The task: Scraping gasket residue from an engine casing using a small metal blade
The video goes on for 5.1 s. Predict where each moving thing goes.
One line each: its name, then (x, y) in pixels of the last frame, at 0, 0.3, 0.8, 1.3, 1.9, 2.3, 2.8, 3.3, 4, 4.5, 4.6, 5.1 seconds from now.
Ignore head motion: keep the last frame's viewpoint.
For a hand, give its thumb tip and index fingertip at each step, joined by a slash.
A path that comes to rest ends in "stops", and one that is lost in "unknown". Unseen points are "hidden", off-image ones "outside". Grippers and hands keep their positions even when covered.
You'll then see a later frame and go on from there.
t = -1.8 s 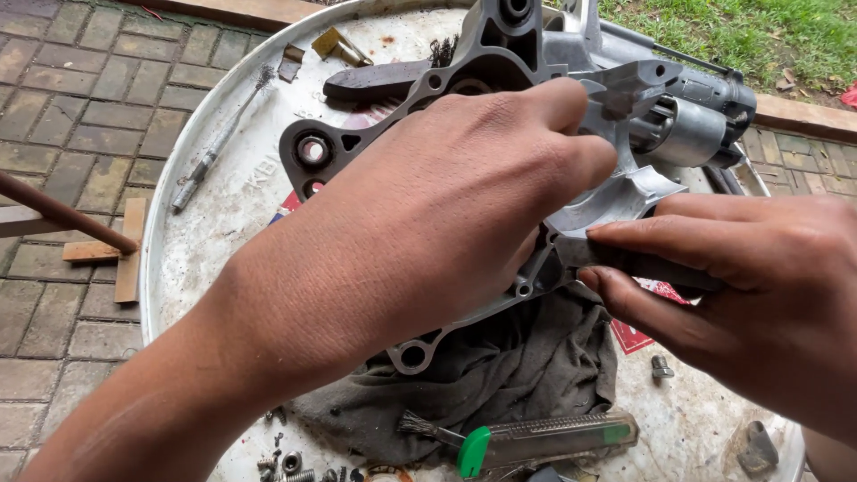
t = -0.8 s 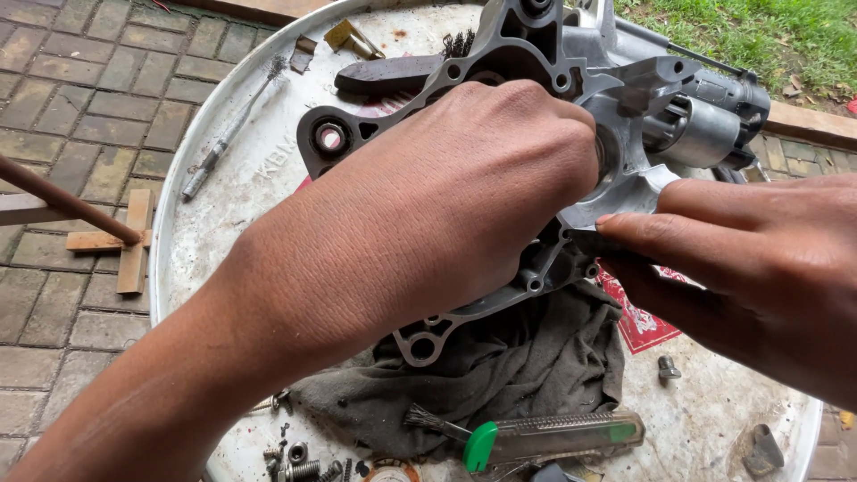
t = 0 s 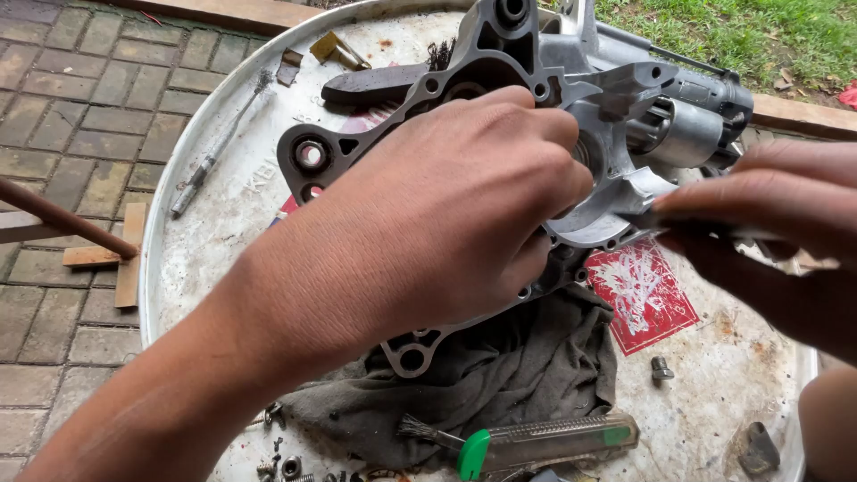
small metal scraper blade: (690, 224) (740, 172) (751, 155) (658, 228) (657, 230) (648, 248) (616, 248) (643, 245) (643, 242) (644, 244) (646, 246) (662, 239)
left hand: (527, 234)/(525, 233) (539, 243)/(528, 232) (560, 224)/(541, 236) (585, 175)/(552, 179) (538, 222)/(548, 217) (538, 213)/(544, 216) (520, 215)/(545, 216) (521, 214)/(555, 218) (513, 214)/(554, 219) (521, 218)/(554, 221) (519, 219)/(555, 222) (560, 247)/(554, 226)
right hand: (664, 241)/(655, 213) (685, 172)/(692, 168) (728, 158)/(731, 131) (618, 241)/(610, 221) (651, 231)/(642, 235) (630, 248)/(637, 260) (611, 262)/(620, 260) (612, 248)/(618, 249) (620, 248)/(621, 250) (614, 247)/(621, 252) (616, 249)/(623, 249) (638, 236)/(641, 241)

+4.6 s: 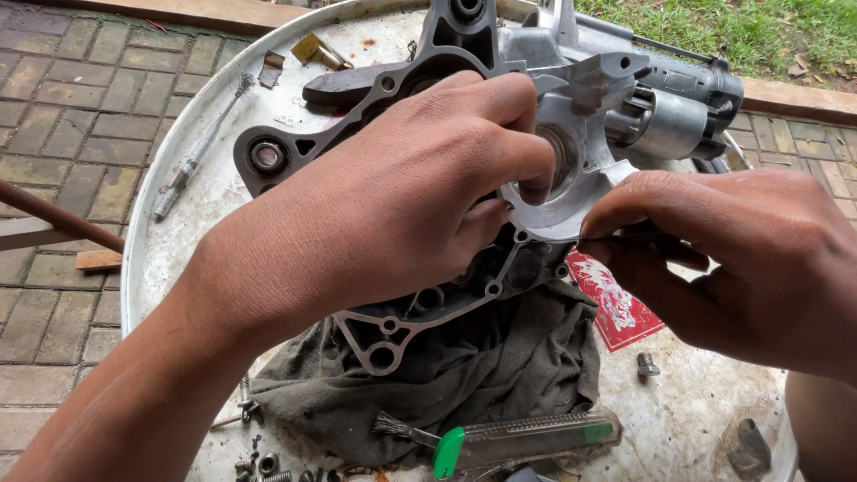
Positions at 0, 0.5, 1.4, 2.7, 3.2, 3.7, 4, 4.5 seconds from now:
small metal scraper blade: (619, 238) (635, 231) (570, 241) hidden hidden hidden hidden (579, 211)
left hand: (487, 214)/(521, 216) (528, 241)/(519, 220) (492, 276)/(521, 208) (487, 256)/(539, 192) (497, 259)/(542, 194) (508, 256)/(554, 190) (496, 256)/(568, 164) (495, 264)/(578, 148)
right hand: (589, 242)/(596, 242) (612, 229)/(614, 233) (586, 253)/(576, 230) unknown

